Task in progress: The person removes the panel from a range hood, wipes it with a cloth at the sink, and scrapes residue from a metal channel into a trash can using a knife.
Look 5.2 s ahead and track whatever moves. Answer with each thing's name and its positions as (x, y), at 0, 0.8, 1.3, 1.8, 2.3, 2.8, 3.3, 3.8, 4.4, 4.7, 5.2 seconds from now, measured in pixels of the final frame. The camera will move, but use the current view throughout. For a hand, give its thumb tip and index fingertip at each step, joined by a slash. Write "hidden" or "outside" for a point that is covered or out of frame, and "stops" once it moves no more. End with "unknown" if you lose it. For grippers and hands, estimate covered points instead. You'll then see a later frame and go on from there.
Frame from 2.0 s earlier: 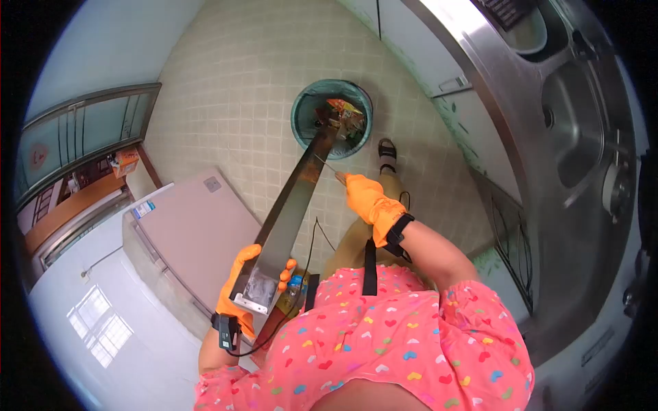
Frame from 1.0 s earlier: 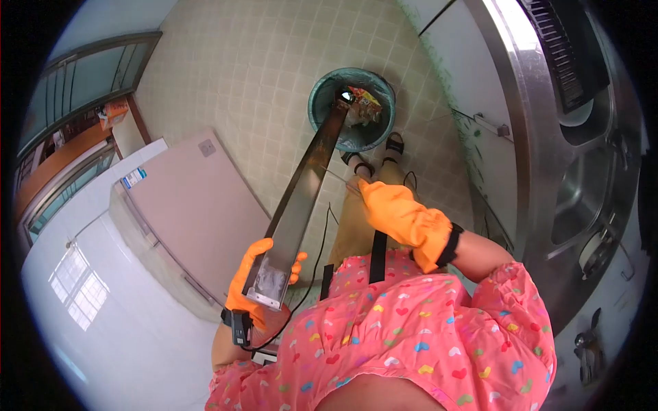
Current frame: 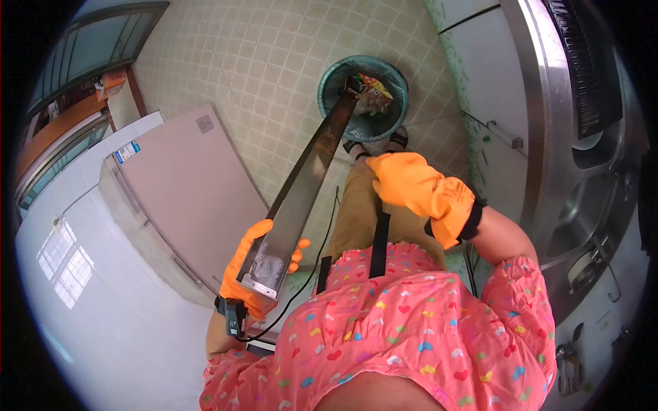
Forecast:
long metal grease channel: (304, 185) (291, 199) (288, 201) (284, 202) (283, 204) (280, 207) (286, 230) (295, 241) (299, 216) (303, 225) (304, 251)
small knife: (358, 164) (349, 169) (349, 153) (343, 147) (336, 159) (359, 146) (358, 168) (369, 175) (380, 171) (382, 176) (373, 185)
left hand: (268, 224)/(294, 225) (263, 226)/(288, 231) (261, 235)/(279, 229) (267, 255)/(279, 229) (265, 256)/(279, 228) (254, 245)/(278, 241) (247, 269)/(278, 268) (250, 290)/(280, 290) (292, 293)/(277, 254) (297, 299)/(282, 262) (292, 318)/(279, 285)
right hand: (378, 178)/(370, 161) (375, 182)/(367, 162) (380, 161)/(373, 152) (374, 131)/(380, 138) (379, 152)/(378, 152) (376, 155)/(371, 146) (375, 183)/(369, 163) (388, 192)/(381, 170) (393, 190)/(389, 166) (397, 196)/(388, 175) (381, 201)/(377, 185)

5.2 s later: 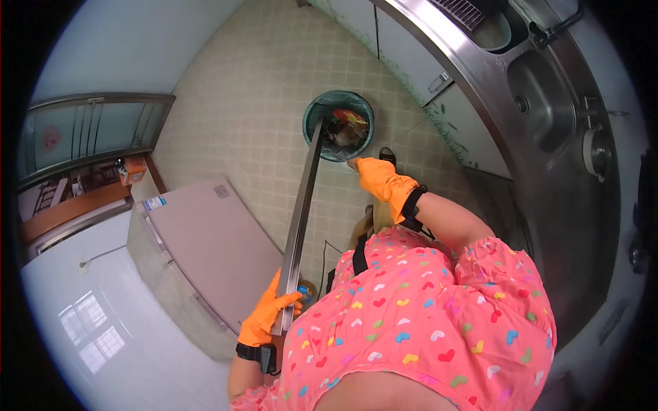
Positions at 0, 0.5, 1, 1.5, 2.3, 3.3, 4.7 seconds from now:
long metal grease channel: (299, 218) (300, 223) (298, 218) (291, 219) (291, 220) (287, 215) (289, 210)
small knife: (350, 162) (343, 145) (331, 122) (326, 122) (320, 125) (324, 126) (325, 121)
left hand: (296, 295)/(283, 269) (289, 318)/(278, 289) (283, 345)/(271, 309) (282, 356)/(263, 315) (286, 353)/(266, 314) (278, 351)/(262, 308) (282, 346)/(263, 303)
right hand: (361, 173)/(354, 163) (346, 153)/(347, 151) (329, 128)/(332, 127) (327, 128)/(329, 126) (317, 130)/(315, 138) (324, 130)/(327, 129) (324, 124)/(319, 128)

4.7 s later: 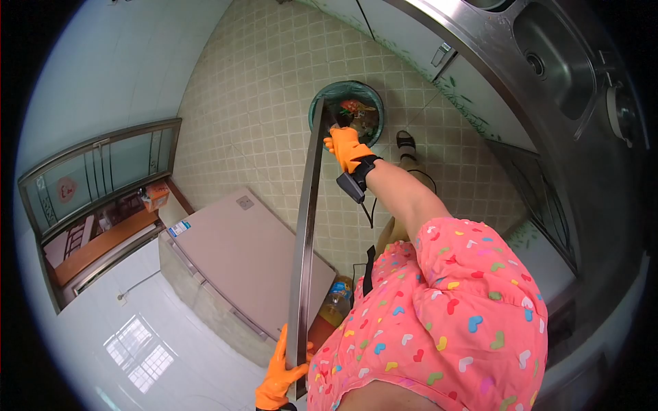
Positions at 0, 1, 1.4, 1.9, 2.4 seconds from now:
small knife: (333, 124) (328, 124) (335, 126) (343, 132) (341, 143)
left hand: (312, 367)/(290, 325) (312, 369)/(289, 327) (308, 363)/(286, 321) (302, 357)/(284, 316) (303, 349)/(288, 312)
right hand: (333, 128)/(328, 133) (331, 119)/(327, 125) (348, 123)/(339, 123) (348, 131)/(341, 139) (339, 147)/(341, 146)

